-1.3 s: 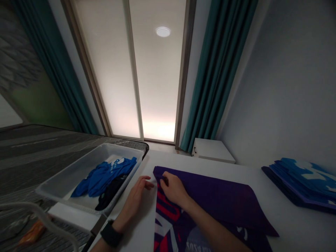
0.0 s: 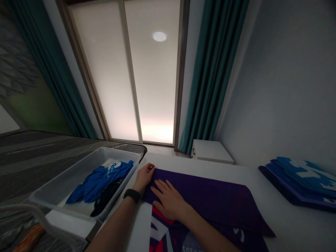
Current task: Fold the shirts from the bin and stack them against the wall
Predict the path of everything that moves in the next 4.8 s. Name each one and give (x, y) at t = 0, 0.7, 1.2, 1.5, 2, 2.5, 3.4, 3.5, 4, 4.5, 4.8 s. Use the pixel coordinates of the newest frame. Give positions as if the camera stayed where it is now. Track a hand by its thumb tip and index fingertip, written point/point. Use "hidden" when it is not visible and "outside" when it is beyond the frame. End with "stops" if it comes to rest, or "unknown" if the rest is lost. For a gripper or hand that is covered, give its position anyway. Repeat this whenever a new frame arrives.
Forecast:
purple printed T-shirt: (207, 213) (205, 215) (196, 214) (194, 211) (197, 212) (194, 205) (194, 201) (193, 200) (191, 203) (194, 205) (200, 211)
left hand: (153, 169)/(155, 168) (153, 169)/(155, 166) (176, 191)/(176, 178) (175, 188)/(175, 176) (195, 192)/(197, 183) (271, 228)/(268, 224) (246, 198)/(249, 199) (251, 208)/(256, 209) (246, 227)/(250, 227) (244, 221)/(246, 217) (209, 191)/(210, 180)
right hand: (153, 202)/(151, 188) (159, 195)/(157, 180) (198, 195)/(198, 181) (198, 193)/(198, 179) (230, 188)/(222, 179) (259, 185)/(248, 180) (253, 186)/(244, 179) (253, 186)/(244, 179) (241, 182)/(237, 177) (243, 183)/(238, 178) (232, 183)/(228, 175)

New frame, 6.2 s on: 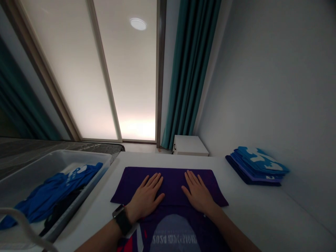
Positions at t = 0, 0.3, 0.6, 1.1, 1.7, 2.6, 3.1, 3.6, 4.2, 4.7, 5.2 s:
purple printed T-shirt: (171, 204) (171, 205) (171, 205) (170, 205) (170, 205) (170, 204) (171, 204) (172, 205) (173, 199) (172, 189) (170, 174)
left hand: (164, 195)/(165, 178) (158, 190)/(159, 175) (142, 179)/(141, 168) (132, 168)/(137, 164) (130, 170)/(133, 168) (136, 167)/(135, 167) (133, 167)/(133, 167) (131, 169)/(130, 170) (132, 167)/(129, 167) (138, 159)/(135, 158) (136, 149)/(134, 148)

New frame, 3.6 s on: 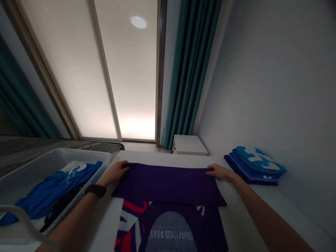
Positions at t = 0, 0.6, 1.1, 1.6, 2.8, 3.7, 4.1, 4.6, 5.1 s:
purple printed T-shirt: (171, 203) (171, 197) (171, 188) (169, 173) (166, 187) (167, 186) (166, 186) (166, 187) (173, 184)
left hand: (130, 167)/(130, 168) (131, 165)/(129, 165) (137, 158)/(134, 157) (135, 148)/(133, 147) (116, 186)/(118, 190) (132, 190)/(137, 181) (164, 186)/(166, 174) (164, 185)/(165, 173) (147, 177)/(145, 167)
right hand: (206, 174)/(207, 175) (204, 171)/(207, 172) (202, 161)/(202, 160) (205, 154)/(206, 153) (222, 198)/(218, 202) (206, 191)/(201, 189) (168, 185)/(167, 173) (168, 184)/(169, 173) (177, 183)/(178, 172)

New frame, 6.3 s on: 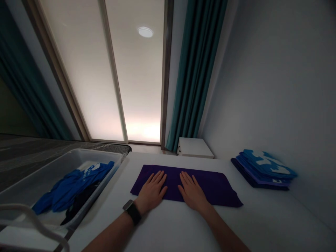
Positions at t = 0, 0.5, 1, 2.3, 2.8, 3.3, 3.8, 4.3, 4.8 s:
purple printed T-shirt: (181, 185) (176, 183) (174, 182) (174, 183) (176, 190) (178, 172) stops
left hand: (167, 188)/(169, 175) (158, 186)/(161, 174) (155, 185)/(158, 173) (154, 170)/(157, 165) (148, 171)/(150, 169) (150, 157)/(152, 157) (144, 175)/(148, 174) (149, 178)/(149, 175) (167, 172)/(170, 164)
right hand: (179, 185)/(180, 174) (187, 184)/(188, 174) (200, 179)/(203, 171) (197, 174)/(192, 168) (205, 179)/(202, 178) (207, 163)/(204, 163) (209, 181)/(204, 177) (210, 185)/(204, 181) (185, 172)/(181, 166)

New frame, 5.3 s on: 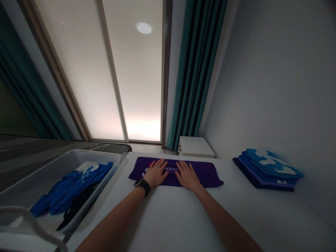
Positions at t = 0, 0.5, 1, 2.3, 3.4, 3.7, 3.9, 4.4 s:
purple printed T-shirt: (175, 172) (182, 189) (192, 191) (194, 193) stops
left hand: (168, 172)/(168, 162) (171, 186)/(170, 173) (149, 184)/(155, 174) (143, 175)/(146, 176) (143, 172)/(146, 172) (153, 189)/(157, 175) (149, 191)/(154, 177) (142, 181)/(147, 171)
right hand: (176, 171)/(177, 163) (185, 187)/(185, 175) (191, 191)/(190, 178) (143, 203)/(138, 202) (144, 193)/(141, 194) (161, 179)/(157, 178) (161, 179)/(157, 178) (166, 177)/(163, 176)

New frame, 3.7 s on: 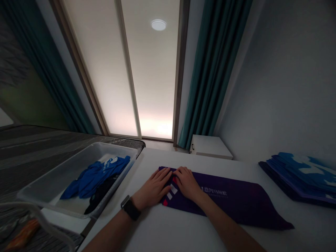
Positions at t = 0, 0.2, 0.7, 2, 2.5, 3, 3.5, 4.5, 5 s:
left hand: (169, 186)/(174, 172) (166, 187)/(171, 173) (159, 177)/(163, 168) (162, 165)/(160, 169) (162, 166)/(159, 169) (161, 166)/(159, 169) (163, 168)/(167, 163) (171, 191)/(172, 174) (170, 188)/(173, 176)
right hand: (177, 177)/(173, 176) (178, 177)/(173, 175) (182, 175)/(179, 174) (152, 221)/(149, 196) (153, 223)/(147, 199) (155, 224)/(149, 200) (181, 174)/(176, 173) (181, 176)/(181, 177) (188, 175)/(189, 175)

